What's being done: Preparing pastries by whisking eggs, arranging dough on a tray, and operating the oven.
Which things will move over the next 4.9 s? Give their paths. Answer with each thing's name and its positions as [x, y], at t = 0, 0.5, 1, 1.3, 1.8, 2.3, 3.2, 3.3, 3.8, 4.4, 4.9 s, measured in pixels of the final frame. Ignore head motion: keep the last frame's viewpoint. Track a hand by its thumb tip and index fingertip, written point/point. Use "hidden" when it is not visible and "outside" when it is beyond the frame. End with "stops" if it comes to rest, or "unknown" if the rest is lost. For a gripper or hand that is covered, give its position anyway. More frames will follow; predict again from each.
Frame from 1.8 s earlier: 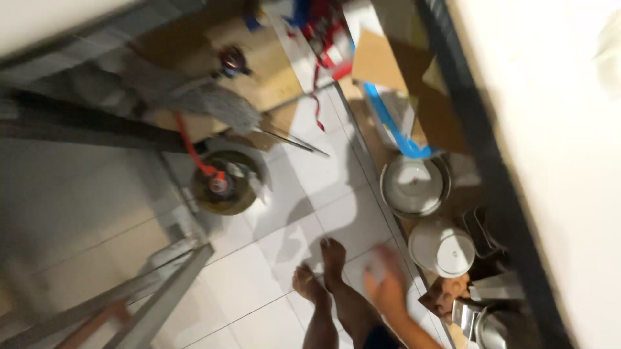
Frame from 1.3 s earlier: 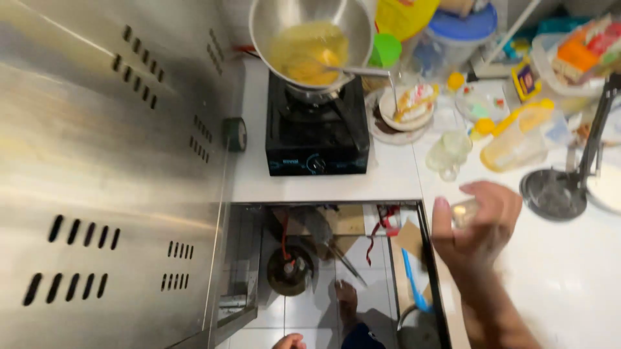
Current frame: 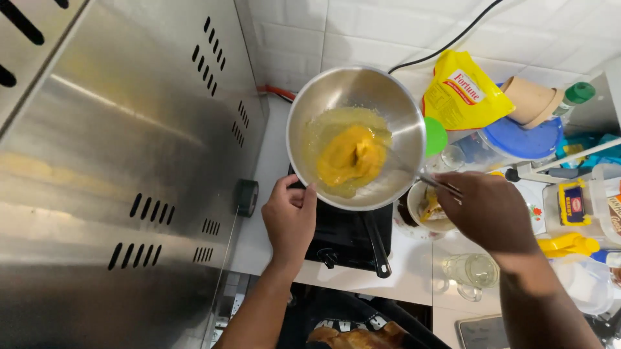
metal wire whisk: [406, 167] [413, 170] [403, 176] [405, 167] [411, 171] [402, 180] [396, 179] [398, 178] [395, 188] [406, 160] [358, 124]
right hand: [439, 186]/[434, 176] [447, 185]/[445, 183] [434, 191]/[427, 180] [439, 183]/[438, 176] [446, 187]/[451, 182] [436, 194]/[433, 191] [435, 197]/[433, 195] [429, 199]/[422, 195] [414, 199]/[411, 196] [441, 171]/[440, 167] [404, 119]/[383, 113]

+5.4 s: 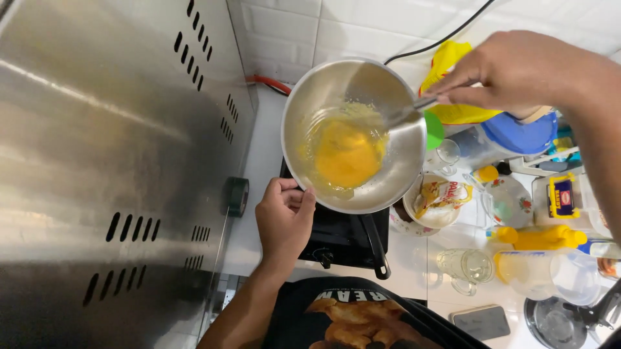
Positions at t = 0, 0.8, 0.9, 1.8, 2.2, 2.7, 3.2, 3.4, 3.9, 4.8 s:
metal wire whisk: [390, 120] [389, 187] [404, 157] [401, 157] [406, 148] [426, 122] [421, 132] [425, 127] [418, 127] [389, 188]
left hand: [313, 189]/[301, 187] [312, 190]/[301, 188] [312, 187]/[300, 183] [332, 265]/[323, 278] [329, 261]/[330, 274] [328, 259]/[327, 267] [327, 254]/[335, 271] [328, 256]/[338, 278] [328, 255]/[335, 277] [302, 185]/[289, 184]
right hand: [444, 102]/[426, 99] [433, 199]/[428, 191] [450, 178]/[449, 167] [446, 165]/[444, 155] [460, 158]/[455, 147] [479, 135]/[478, 125] [468, 143]/[469, 129] [472, 135]/[466, 124] [468, 139]/[466, 125] [411, 206]/[405, 191]

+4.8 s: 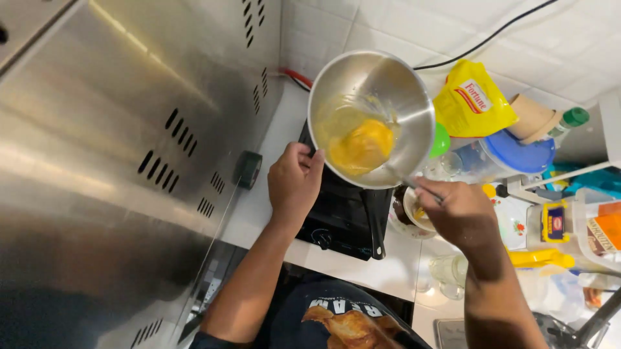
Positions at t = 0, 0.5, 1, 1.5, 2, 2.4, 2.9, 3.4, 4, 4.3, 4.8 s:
metal wire whisk: [398, 174] [394, 171] [401, 160] [405, 153] [376, 133] [380, 151] [420, 154] [421, 152] [399, 181] [411, 172] [425, 151]
left hand: [322, 153]/[310, 154] [329, 152]/[327, 162] stops
right hand: [416, 191]/[412, 180] [418, 187]/[412, 181] [426, 177]/[416, 168] [425, 173]/[415, 161] [399, 167]/[391, 145] [402, 192]/[393, 168] [452, 179]/[448, 168] [455, 177]/[448, 165] [431, 202]/[419, 193] [444, 185]/[439, 182] [455, 177]/[453, 168]

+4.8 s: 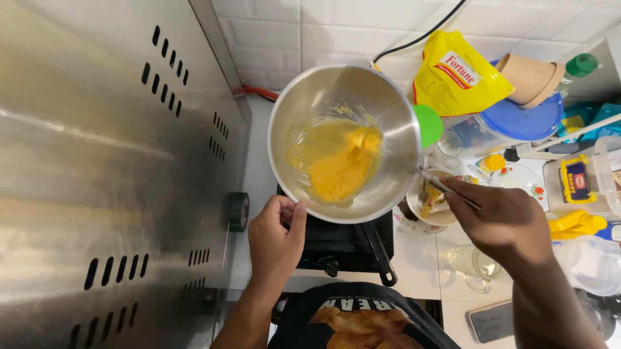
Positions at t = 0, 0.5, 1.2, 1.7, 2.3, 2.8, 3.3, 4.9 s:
metal wire whisk: [409, 167] [408, 173] [406, 178] [397, 186] [393, 161] [380, 150] [390, 170] [397, 184]
left hand: [305, 205]/[300, 213] [304, 205]/[300, 213] [304, 204]/[299, 212] [305, 204]/[300, 212] [305, 205]/[300, 213] [304, 204]/[300, 212] [295, 210]/[285, 207] [287, 323]/[261, 331]
right hand: [449, 194]/[444, 179] [436, 191]/[431, 180] [436, 195]/[431, 185] [421, 202]/[413, 189] [426, 179]/[420, 166] [406, 167]/[401, 157] [424, 190]/[415, 178] [430, 203]/[421, 192]

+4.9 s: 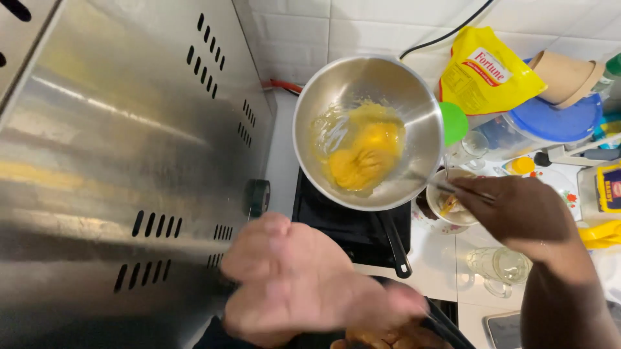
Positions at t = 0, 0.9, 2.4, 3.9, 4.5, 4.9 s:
metal wire whisk: [417, 176] [409, 191] [412, 182] [431, 145] [413, 186] [434, 148]
left hand: [307, 274]/[284, 279] [333, 202]/[329, 206] stops
right hand: [449, 196]/[441, 185] [453, 199]/[434, 183] [456, 193]/[436, 181] [461, 169]/[445, 161] [458, 183]/[435, 175] [470, 175]/[462, 163]

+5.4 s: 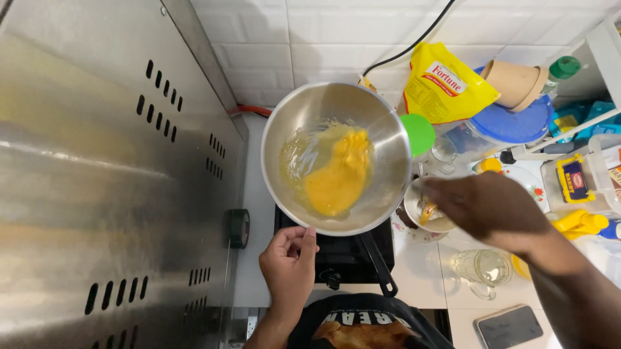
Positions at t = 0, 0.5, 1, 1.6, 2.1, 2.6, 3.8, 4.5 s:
metal wire whisk: [403, 177] [394, 196] [391, 204] [402, 175] [407, 169] [405, 178] [394, 184] [399, 161]
left hand: [313, 231]/[312, 235] [311, 231]/[291, 232] [337, 252]/[328, 248] [353, 267]/[344, 252] [353, 267]/[344, 256] [349, 267]/[347, 252] [348, 266]/[347, 250] [311, 278]/[303, 272]
right hand: [435, 194]/[425, 183] [422, 194]/[416, 186] [425, 205]/[415, 193] [434, 198]/[425, 185] [436, 197]/[428, 187] [445, 197]/[436, 185] [424, 191]/[414, 178] [435, 165]/[425, 156]

